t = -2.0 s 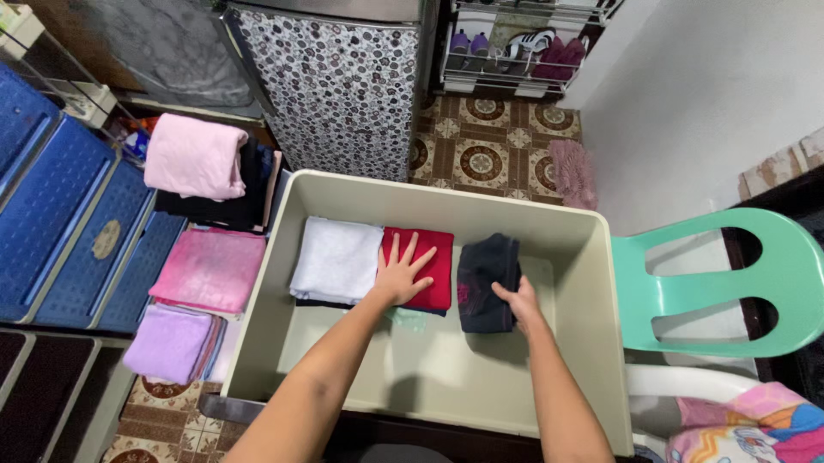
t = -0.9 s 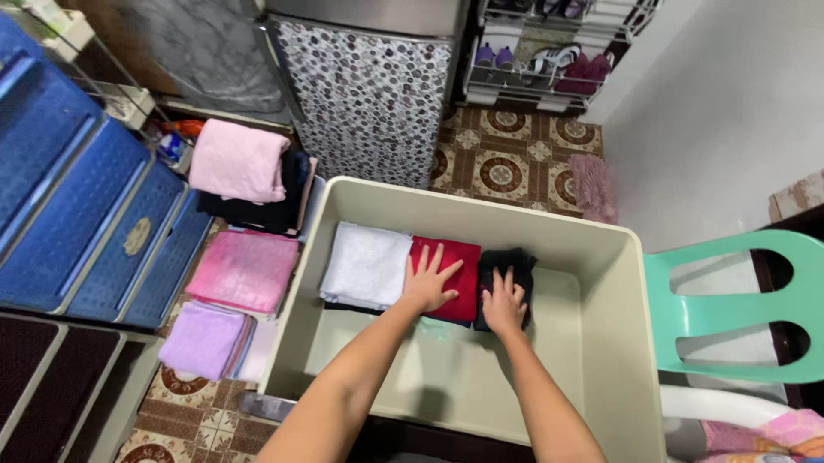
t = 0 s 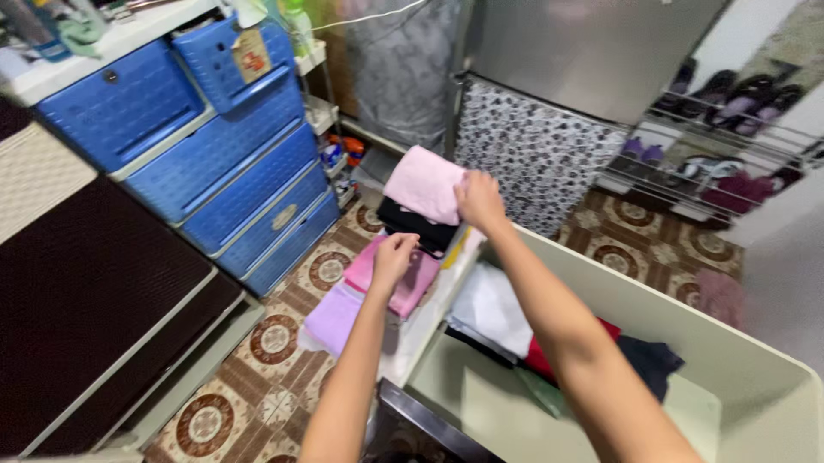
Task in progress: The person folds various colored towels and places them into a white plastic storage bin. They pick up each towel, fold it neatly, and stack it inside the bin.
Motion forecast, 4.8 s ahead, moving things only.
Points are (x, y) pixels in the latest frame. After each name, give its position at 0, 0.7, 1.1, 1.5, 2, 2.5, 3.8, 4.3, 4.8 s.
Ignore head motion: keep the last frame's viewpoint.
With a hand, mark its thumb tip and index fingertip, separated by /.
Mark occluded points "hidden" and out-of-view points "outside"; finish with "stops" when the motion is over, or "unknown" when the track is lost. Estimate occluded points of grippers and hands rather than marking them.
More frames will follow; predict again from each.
light pink folded towel: (427, 184) (439, 181) (454, 182) (587, 257) (635, 378) (652, 383) (650, 376) stops
black folded cloth: (415, 224) (415, 224) (415, 224) (415, 224) (415, 224) (415, 224) (415, 224) (426, 199) (431, 195)
left hand: (413, 237)/(418, 238) (412, 249)/(417, 250) (430, 215)/(441, 215) (557, 258)/(552, 249) (603, 358)/(597, 349) (609, 354)/(610, 347) (574, 304)/(571, 298) (414, 247)/(418, 250) (399, 261)/(403, 264)
right hand: (455, 186)/(466, 173) (449, 180)/(465, 169) (468, 189)/(470, 173) (603, 272)/(611, 251) (665, 372)/(663, 371) (617, 372)/(633, 352) (608, 280)/(609, 273) (447, 203)/(475, 200) (447, 198)/(484, 202)

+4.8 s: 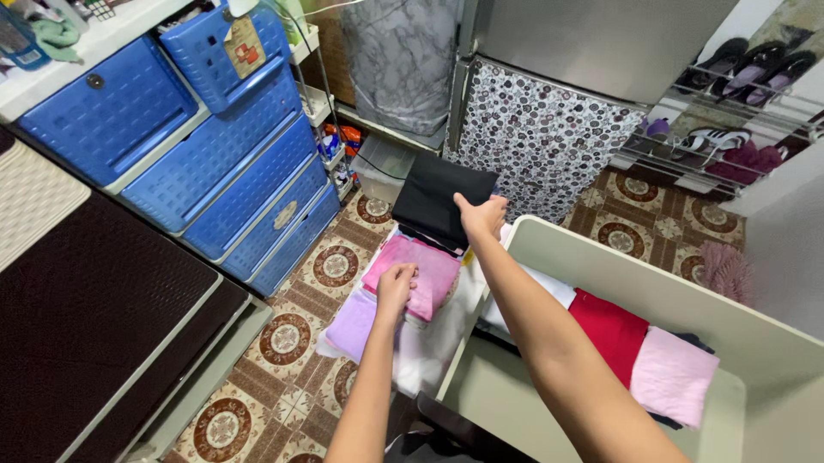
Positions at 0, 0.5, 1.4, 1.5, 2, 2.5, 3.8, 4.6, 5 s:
black folded cloth: (443, 198) (445, 196) (572, 302) (559, 303) (525, 288) (530, 288) (538, 286) stops
navy blue folded cloth: (469, 199) (469, 199) (469, 199) (469, 199) (469, 199) (469, 199) (449, 192) (508, 255) (574, 349)
left hand: (411, 267)/(416, 270) (416, 251)/(437, 258) (541, 295)/(549, 281) (537, 283)/(541, 275) (530, 287)/(533, 256) (541, 308)/(550, 276) (394, 281)/(402, 277) (491, 253)/(467, 200) (554, 328)/(554, 306)
right hand: (458, 199)/(496, 201) (457, 177)/(452, 174) (597, 290)/(583, 285) (583, 290)/(579, 278) (539, 283)/(543, 274) (539, 291)/(554, 274) (458, 197)/(473, 202) (515, 252)/(500, 222) (645, 310)/(590, 313)

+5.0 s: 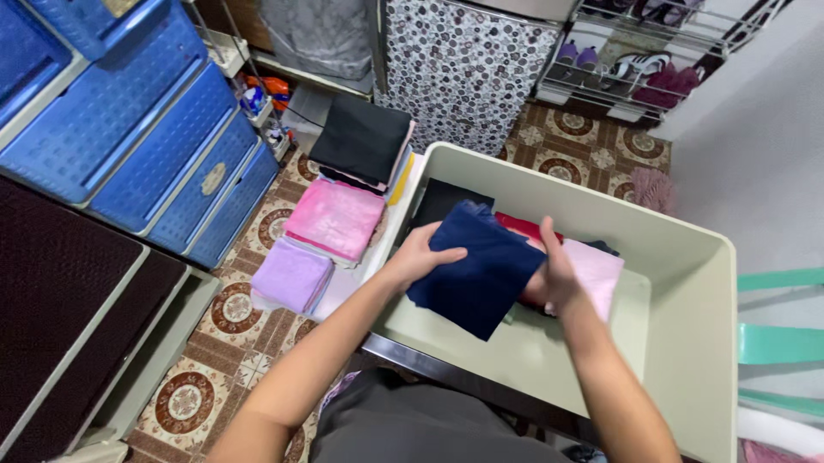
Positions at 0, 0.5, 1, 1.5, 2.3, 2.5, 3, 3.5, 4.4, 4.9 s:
navy blue folded cloth: (475, 270) (444, 323) (420, 311) (418, 311) (415, 315) (415, 315) (415, 315) (415, 315) (415, 315) hidden
black folded garment: (362, 139) (362, 139) (362, 139) (362, 139) (362, 139) (361, 139) (358, 124) (394, 160) (443, 298) (427, 312)
left hand: (463, 255)/(465, 235) (421, 313)/(416, 307) (407, 319)/(406, 311) (424, 314)/(423, 309) (400, 167)/(368, 133) (386, 160)/(368, 128) (353, 134)/(352, 135) (378, 190)/(392, 168) (427, 267)/(418, 240) (420, 312)/(417, 290)
right hand: (542, 225)/(496, 236) (458, 331)/(454, 321) (427, 314)/(437, 321) (422, 339)/(426, 325) (422, 193)/(423, 197) (426, 186)/(425, 190) (407, 146)/(385, 156) (447, 136)/(394, 140) (464, 301)/(455, 286) (437, 311)/(444, 311)

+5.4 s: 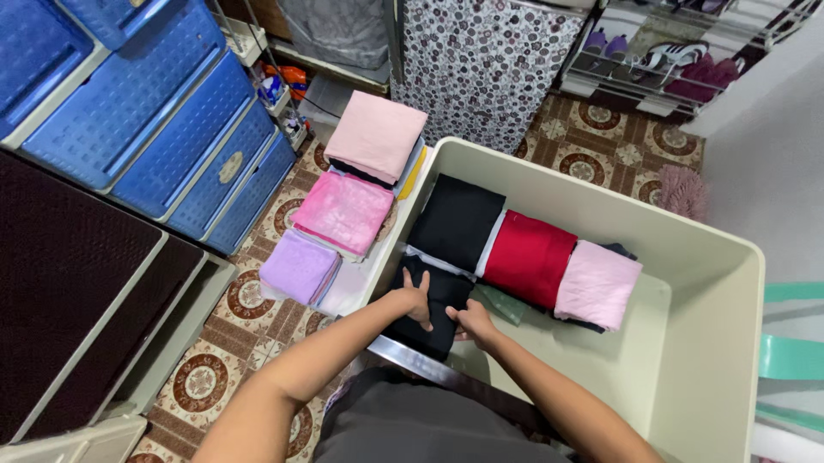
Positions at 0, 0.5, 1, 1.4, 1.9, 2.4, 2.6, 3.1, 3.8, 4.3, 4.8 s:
pale peach-pink folded cloth: (376, 135) (376, 135) (377, 136) (369, 136) (363, 127) (343, 128) (358, 116) (539, 282) (499, 338) (501, 347) (488, 338)
left hand: (427, 333)/(422, 297) (438, 263)/(426, 271) (351, 142)/(336, 130) (358, 153)/(340, 130) (352, 145)/(329, 125) (327, 126)/(348, 121) (349, 131)/(365, 120) (503, 270)/(529, 256) (467, 313)/(461, 322) (488, 316)/(483, 314) (365, 196)/(368, 189)
right hand: (448, 307)/(460, 306) (446, 308)/(472, 302) (436, 205)/(439, 210) (399, 149)/(401, 149) (375, 134)/(370, 139) (353, 149)/(346, 140) (413, 150)/(394, 138) (589, 264)/(560, 245) (527, 344)/(526, 346) (526, 345)/(543, 351) (437, 211)/(435, 212)

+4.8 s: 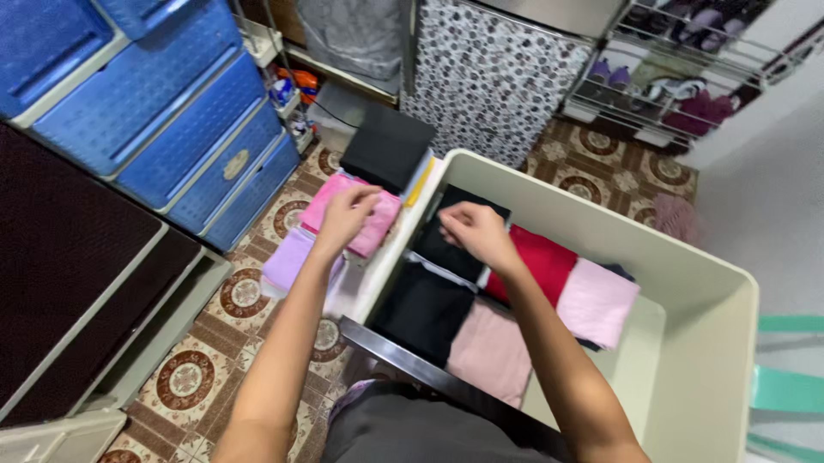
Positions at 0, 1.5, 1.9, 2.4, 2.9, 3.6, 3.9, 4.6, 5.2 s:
bright pink tie-dye towel: (353, 213) (352, 213) (343, 213) (397, 184) (502, 317) (490, 349) (490, 356) (491, 351) (488, 361)
left hand: (374, 200)/(377, 193) (344, 237)/(355, 240) (327, 213)/(344, 205) (375, 179)/(396, 175) (488, 304)/(499, 298) (454, 355)/(452, 318) (467, 366)/(497, 320) (460, 377)/(495, 322) (362, 205)/(370, 204)
right hand: (444, 217)/(441, 219) (379, 214)/(393, 221) (359, 207)/(358, 202) (482, 190)/(425, 197) (526, 328)/(518, 302) (518, 376)/(530, 355) (508, 382)/(517, 335) (510, 403)/(504, 333) (409, 222)/(409, 214)

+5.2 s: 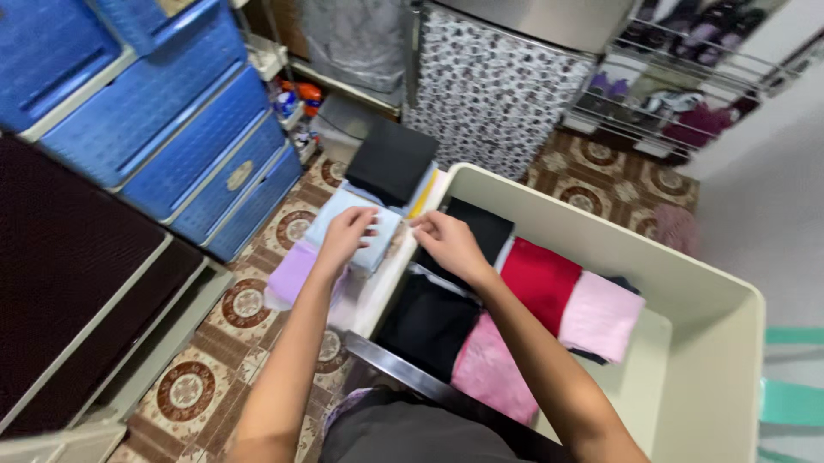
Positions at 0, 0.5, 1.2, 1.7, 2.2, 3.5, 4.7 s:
light blue folded towel: (354, 229) (355, 225) (327, 216) (390, 213) (450, 299) (430, 325) (423, 331)
left hand: (368, 214)/(377, 214) (327, 251)/(331, 252) (316, 215)/(338, 215) (366, 202)/(393, 192) (438, 275)/(445, 275) (405, 362)/(444, 299) (372, 172)/(362, 153)
right hand: (416, 233)/(416, 225) (353, 269)/(353, 225) (346, 229)/(340, 208) (401, 206)/(423, 170) (477, 306)/(467, 289) (430, 374)/(451, 304) (402, 168)/(419, 158)

